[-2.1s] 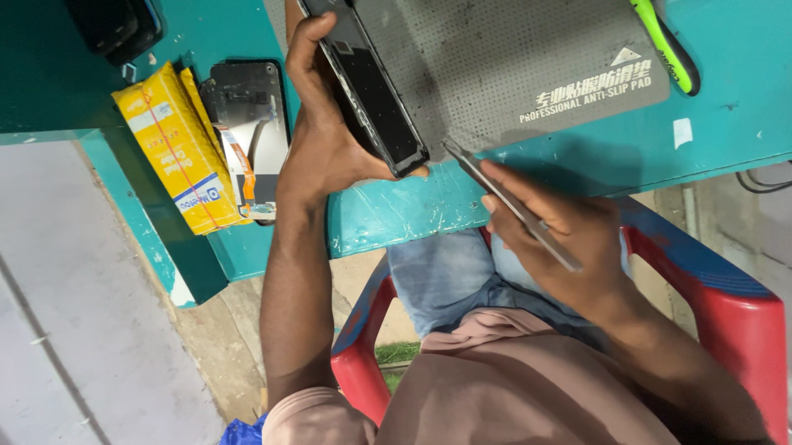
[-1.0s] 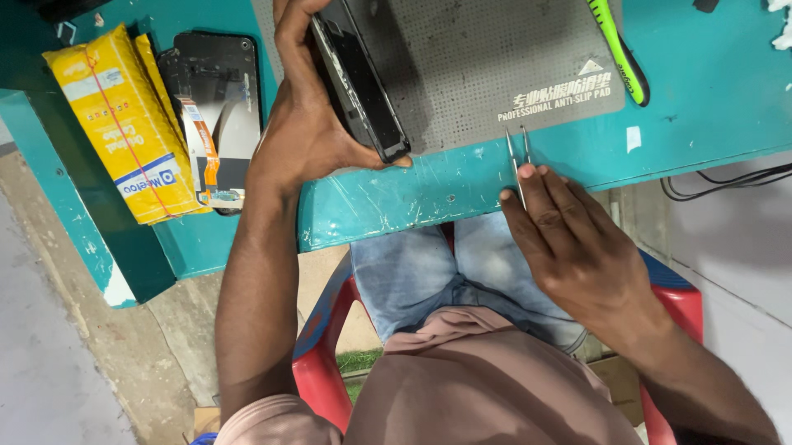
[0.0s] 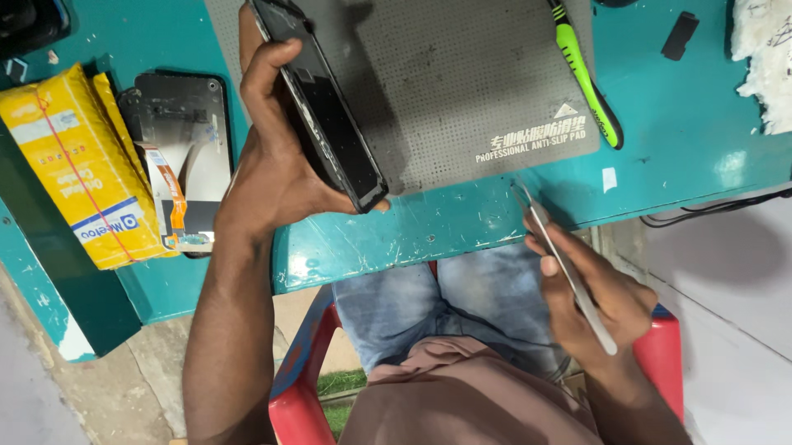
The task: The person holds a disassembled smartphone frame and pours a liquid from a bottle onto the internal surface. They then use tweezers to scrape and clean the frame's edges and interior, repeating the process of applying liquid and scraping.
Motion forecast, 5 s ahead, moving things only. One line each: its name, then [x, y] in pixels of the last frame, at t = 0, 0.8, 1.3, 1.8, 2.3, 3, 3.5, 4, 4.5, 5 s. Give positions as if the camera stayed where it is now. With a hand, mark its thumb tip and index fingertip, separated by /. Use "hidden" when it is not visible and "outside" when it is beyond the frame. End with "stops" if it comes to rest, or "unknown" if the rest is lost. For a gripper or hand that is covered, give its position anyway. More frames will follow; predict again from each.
metal tweezers: [563, 266] [628, 280] [551, 236] [521, 248] [461, 236] [465, 231] [454, 217] [449, 190] [449, 184] [450, 181]
left hand: [394, 211]/[281, 52] [382, 204]/[277, 52] [382, 206]/[274, 56] [383, 206]/[281, 58] [389, 203]/[280, 52] [393, 205]/[296, 40] [395, 208]/[302, 39] [388, 206]/[283, 45] [387, 208]/[292, 48] [385, 209]/[282, 65]
right hand: [552, 255]/[557, 225] [595, 253]/[603, 221] [522, 231]/[531, 188] [495, 246]/[498, 211] [437, 227]/[439, 202] [441, 225]/[443, 195] [430, 209]/[436, 185] [419, 192]/[423, 162] [423, 184]/[420, 153] [419, 179]/[426, 147]

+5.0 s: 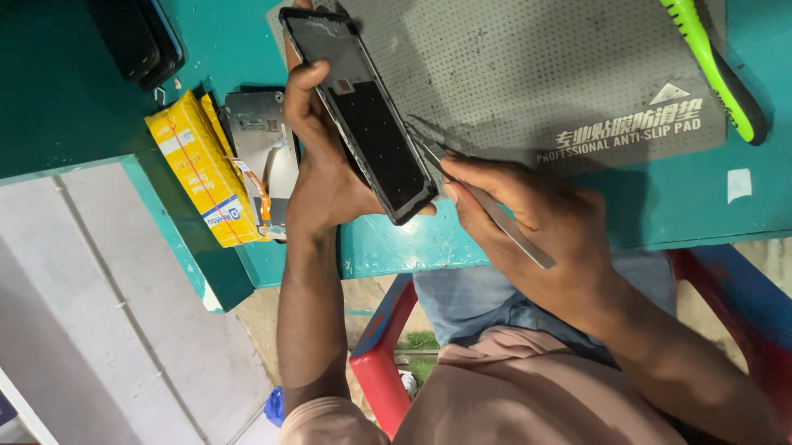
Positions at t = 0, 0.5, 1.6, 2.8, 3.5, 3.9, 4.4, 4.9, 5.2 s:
metal tweezers: [484, 200] [478, 193] [477, 194] [413, 116] [438, 119] [421, 89] [426, 63] [425, 64] [423, 56]
right hand: [450, 195]/[453, 163] [446, 194]/[446, 164] [446, 192]/[446, 155] [392, 123]/[394, 92] [397, 118]/[400, 84] [392, 93]/[398, 66] [391, 54]/[392, 36] [389, 50]/[386, 33] [383, 47]/[381, 33]

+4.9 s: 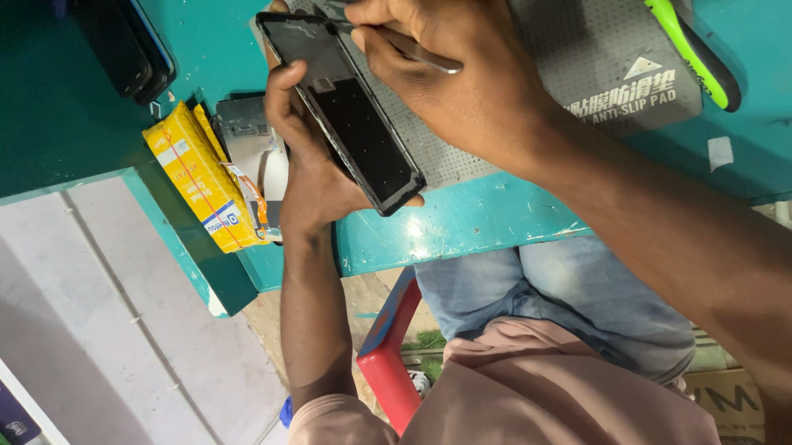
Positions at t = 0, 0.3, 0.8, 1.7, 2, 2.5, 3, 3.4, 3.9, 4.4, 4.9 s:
black smartphone frame: [340, 111] [339, 109] [338, 110] [322, 149] [331, 152] [331, 164] [350, 235] [363, 246] [389, 281] [383, 284] [382, 285]
metal tweezers: [396, 41] [395, 34] [402, 56] [440, 47] stops
green and black toothbrush: [671, 25] [671, 25] [671, 25] [611, 100] [591, 125] [559, 225] [543, 159] [529, 95] [564, 115] [552, 165] [575, 62]
left hand: [422, 203]/[293, 77] [422, 202]/[294, 75] [420, 204]/[291, 76] [425, 213]/[272, 124] [394, 167]/[283, 133] [260, 149]/[257, 65] [288, 224]/[301, 119] [306, 238]/[316, 138] [332, 271]/[357, 160] [322, 260]/[353, 160] [328, 258]/[367, 161]
right hand: [363, 32]/[358, 15] [357, 29]/[354, 16] [378, 56]/[370, 33] [662, 59]/[638, 46] [574, 163]/[540, 124] [494, 252]/[479, 231] [461, 196]/[429, 180] [506, 114]/[475, 98] [480, 167]/[460, 144] [471, 198]/[424, 191] [492, 177]/[455, 181]

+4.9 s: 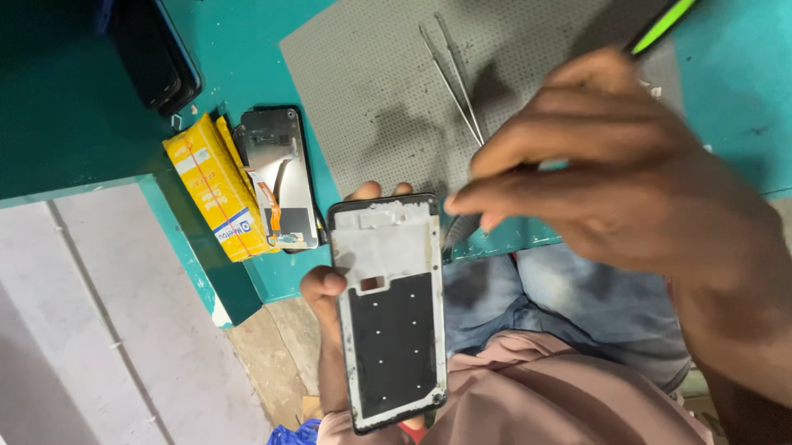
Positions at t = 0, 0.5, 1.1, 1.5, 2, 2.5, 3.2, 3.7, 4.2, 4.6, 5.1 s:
black smartphone frame: [389, 309] [391, 297] [390, 280] [387, 272] [375, 260] [379, 260] [370, 278] [376, 289] [374, 307] [376, 286] [386, 209]
green and black toothbrush: [575, 111] [550, 105] [540, 98] [539, 59] [532, 71] [574, 21] [580, 54] [571, 114] [563, 146] [596, 183] [615, 36]
left hand: [336, 285]/[372, 188] [336, 260]/[374, 172] [340, 237]/[385, 164] [336, 218]/[375, 148] [322, 206]/[362, 135] [324, 209]/[368, 133] [317, 231]/[356, 152] [326, 246]/[353, 181] [396, 339]/[330, 275] [410, 347]/[329, 255] [438, 289]/[346, 174]
right hand: [498, 212]/[465, 217] [496, 218]/[463, 226] [480, 181]/[449, 198] [458, 144]/[433, 170] [471, 161]/[445, 178] [469, 129]/[448, 135] [471, 122]/[448, 147] [488, 152]/[463, 151] [476, 177]/[457, 166] [504, 207]/[477, 206] [445, 165]/[475, 106]

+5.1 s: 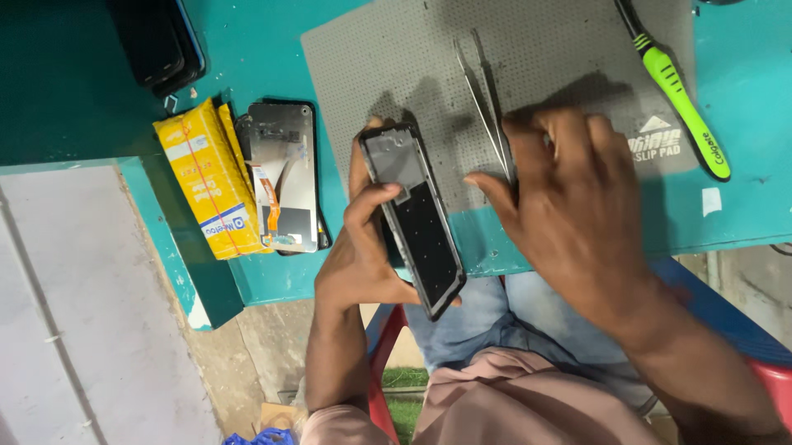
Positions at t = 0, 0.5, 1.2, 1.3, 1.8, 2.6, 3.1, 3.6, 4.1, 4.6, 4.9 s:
metal tweezers: [490, 115] [574, 197] [563, 173] [547, 114] [459, 87] [450, 84] [453, 86] [478, 96] [458, 84] [453, 83] [445, 83]
right hand: [478, 185]/[517, 135] [560, 209]/[585, 197] [469, 162]/[469, 140] [451, 139]/[476, 108] [434, 117]/[440, 95] [438, 97]/[435, 88] [435, 96]/[431, 118] [475, 76]/[468, 92] [420, 137]/[424, 106] [421, 115]/[430, 103] [414, 113]/[428, 111]

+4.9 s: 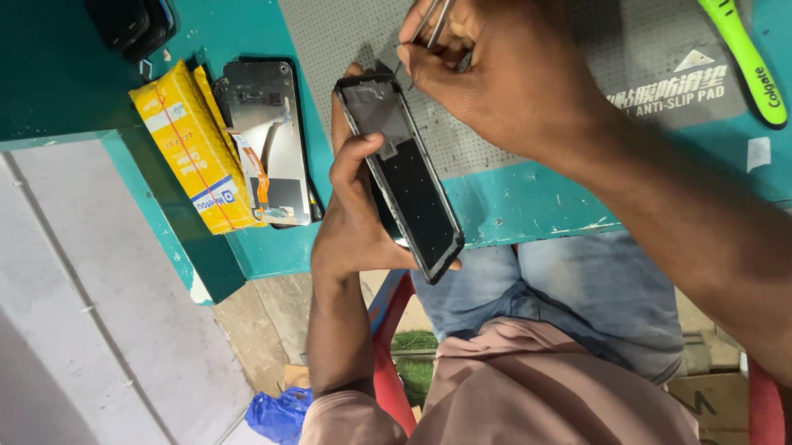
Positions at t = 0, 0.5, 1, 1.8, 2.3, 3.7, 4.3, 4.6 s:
black smartphone frame: [400, 176] [399, 174] [403, 171] [405, 169] [403, 166] [409, 170] [412, 169] [412, 163]
metal tweezers: [438, 10] [427, 12] [420, 20] [439, 27] [438, 27] [455, 60] [469, 78] [486, 86]
left hand: [456, 272]/[368, 127] [457, 266]/[370, 133] [454, 264]/[375, 138] [461, 262]/[376, 130] [457, 255]/[375, 130] [463, 263]/[391, 123] [466, 260]/[390, 132] [466, 253]/[398, 131]
right hand: [402, 51]/[419, 47] [407, 42]/[405, 23] [421, 42]/[420, 48] [418, 59]/[433, 83] [418, 63]/[433, 86] [435, 117]/[443, 126] [456, 138]/[455, 138] [467, 155]/[465, 159]

